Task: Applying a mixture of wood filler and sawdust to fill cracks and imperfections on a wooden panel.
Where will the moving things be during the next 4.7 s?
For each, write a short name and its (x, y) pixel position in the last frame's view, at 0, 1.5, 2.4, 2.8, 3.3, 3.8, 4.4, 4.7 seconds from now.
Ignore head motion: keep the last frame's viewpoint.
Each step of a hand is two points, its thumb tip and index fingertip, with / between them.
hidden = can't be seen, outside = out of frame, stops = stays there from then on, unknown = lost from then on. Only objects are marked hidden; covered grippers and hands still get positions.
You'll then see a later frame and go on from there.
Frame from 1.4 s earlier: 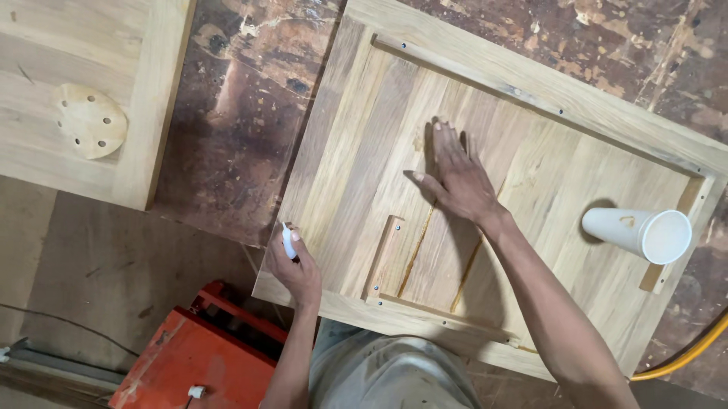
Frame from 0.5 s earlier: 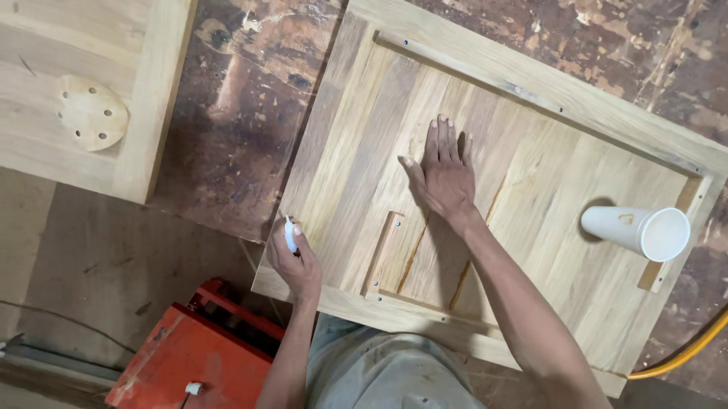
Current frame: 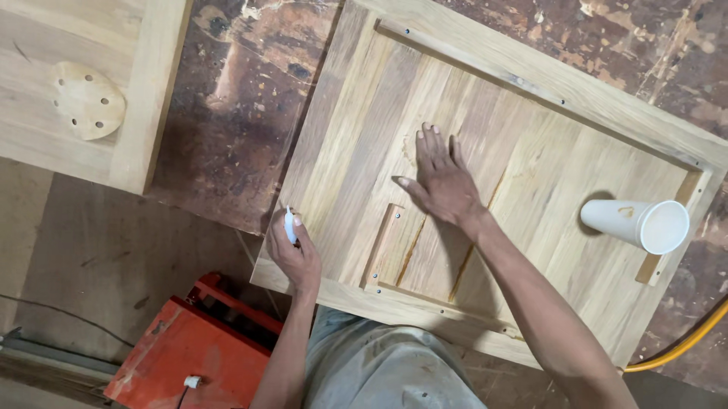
small white glue bottle: (290, 227) (292, 226) (290, 226) (289, 228) (284, 227) (402, 239) (433, 209) (431, 206)
left hand: (294, 215)/(293, 211) (295, 214)/(295, 212) (294, 215)/(292, 211) (292, 215)/(290, 211) (289, 222)/(293, 213) (384, 242)/(392, 224) (313, 224)/(312, 216) (312, 223)/(312, 216)
right hand: (397, 180)/(416, 135) (409, 233)/(399, 196) (407, 202)/(398, 158) (410, 195)/(389, 162) (456, 124)/(460, 95) (398, 252)/(396, 233) (427, 208)/(427, 206) (425, 204)/(425, 203)

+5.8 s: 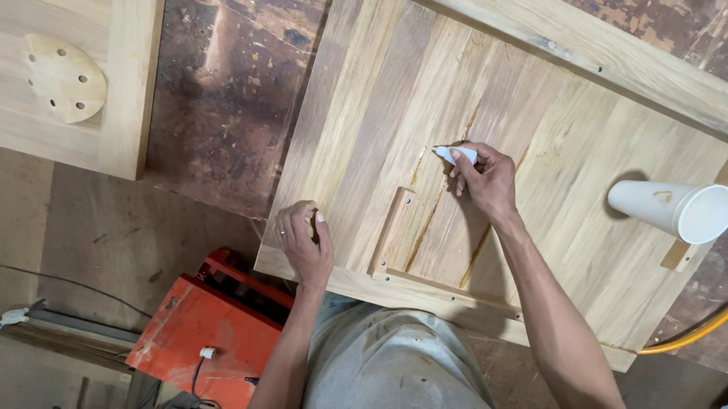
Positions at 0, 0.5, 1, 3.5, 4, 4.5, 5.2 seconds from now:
small white glue bottle: (457, 155) (467, 131) (479, 104) (339, 324) (342, 322) (323, 304) (243, 229)
left hand: (316, 210)/(316, 204) (317, 210)/(316, 201) (316, 209)/(315, 200) (329, 328)/(330, 309) (332, 325)/(333, 307) (328, 303)/(326, 295) (251, 228)/(244, 229)
right hand: (453, 151)/(452, 150) (462, 127)/(462, 126) (474, 100)/(474, 100) unknown

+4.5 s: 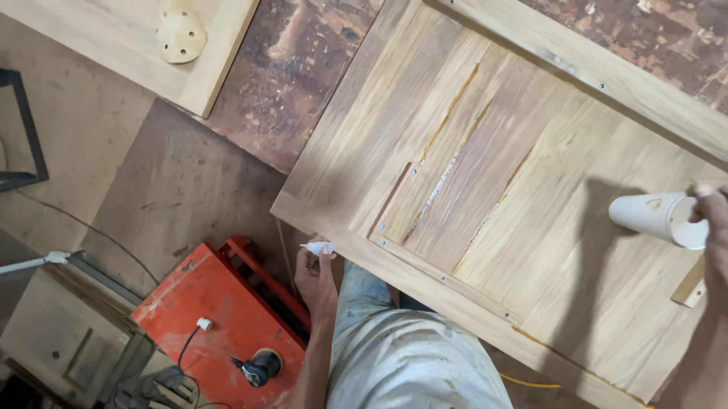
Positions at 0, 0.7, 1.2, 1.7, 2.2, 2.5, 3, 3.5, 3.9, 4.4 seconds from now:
small white glue bottle: (320, 248) (270, 172) (272, 167) (272, 164) (273, 167) stops
left hand: (324, 247)/(324, 241) (276, 172)/(270, 173) (276, 166)/(272, 166) (274, 165)/(271, 164) (276, 167)/(272, 167) stops

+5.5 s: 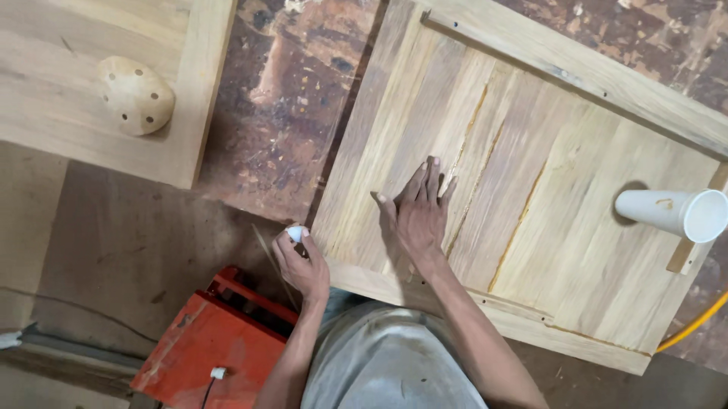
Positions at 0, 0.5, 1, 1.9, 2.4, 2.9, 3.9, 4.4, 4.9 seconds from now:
small white glue bottle: (297, 234) (298, 235) (296, 235) (294, 235) (291, 236) (295, 235) (288, 236) (383, 286) (457, 241)
left hand: (302, 230)/(296, 231) (302, 233)/(296, 233) (304, 231)/(298, 233) (299, 232)/(294, 235) (298, 232)/(292, 235) (301, 230)/(296, 234) (292, 237)/(289, 239) (382, 287)/(383, 277) (415, 249)/(417, 222)
right hand: (378, 197)/(420, 167) (371, 236)/(404, 196) (359, 245)/(396, 204) (372, 231)/(391, 185) (372, 257)/(398, 214) (360, 288)/(379, 235) (323, 320)/(313, 270) (388, 298)/(378, 287) (453, 247)/(449, 234)

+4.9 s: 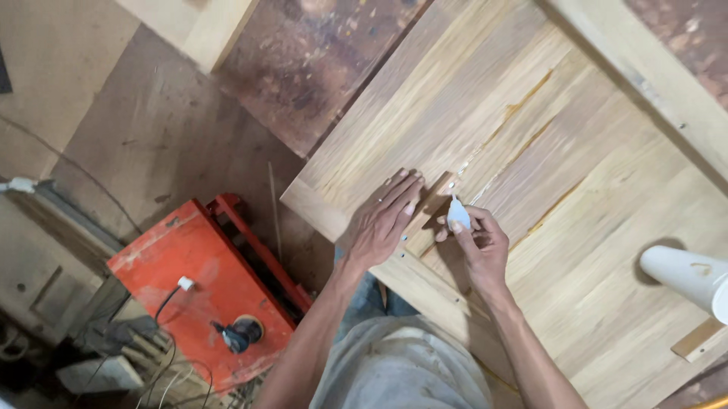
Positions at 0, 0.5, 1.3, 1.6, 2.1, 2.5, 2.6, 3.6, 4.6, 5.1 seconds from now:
small white glue bottle: (458, 216) (576, 69) (567, 48) (561, 58) (543, 73) (544, 72) (542, 75) (503, 112) (481, 132) (468, 144)
left hand: (411, 205)/(425, 180) (328, 155)/(310, 140) (325, 149)/(319, 150) stops
right hand: (452, 221)/(453, 206) (574, 72)/(574, 73) (563, 42)/(563, 47) (556, 51)/(556, 54) (540, 66)/(542, 68) (540, 68)/(540, 69) (537, 70)/(538, 71) (502, 109)/(504, 108) (477, 130)/(479, 129) (466, 145)/(467, 141)

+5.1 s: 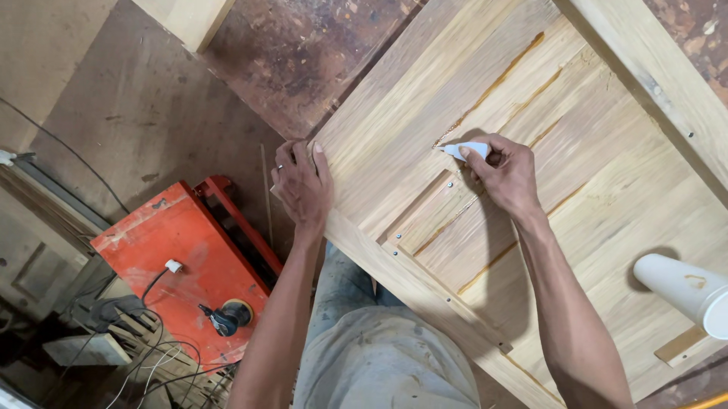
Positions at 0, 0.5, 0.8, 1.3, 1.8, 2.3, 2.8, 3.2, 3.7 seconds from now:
small white glue bottle: (468, 150) (469, 151) (460, 157) (452, 161) (442, 164) (429, 173) (440, 188) (447, 244) (424, 267)
left hand: (318, 148)/(308, 150) (318, 148)/(309, 150) (319, 148)/(309, 150) (319, 148)/(309, 149) (319, 149)/(308, 150) (318, 149)/(308, 149) (317, 151)/(307, 148) (320, 193)/(313, 183) (420, 275)/(428, 263)
right hand: (465, 151)/(467, 147) (465, 148)/(467, 147) (454, 159)/(457, 154) (446, 164)/(449, 155) (436, 168)/(438, 161) (425, 176)/(425, 167) (438, 198)/(438, 182) (444, 249)/(447, 237) (471, 284)/(470, 272)

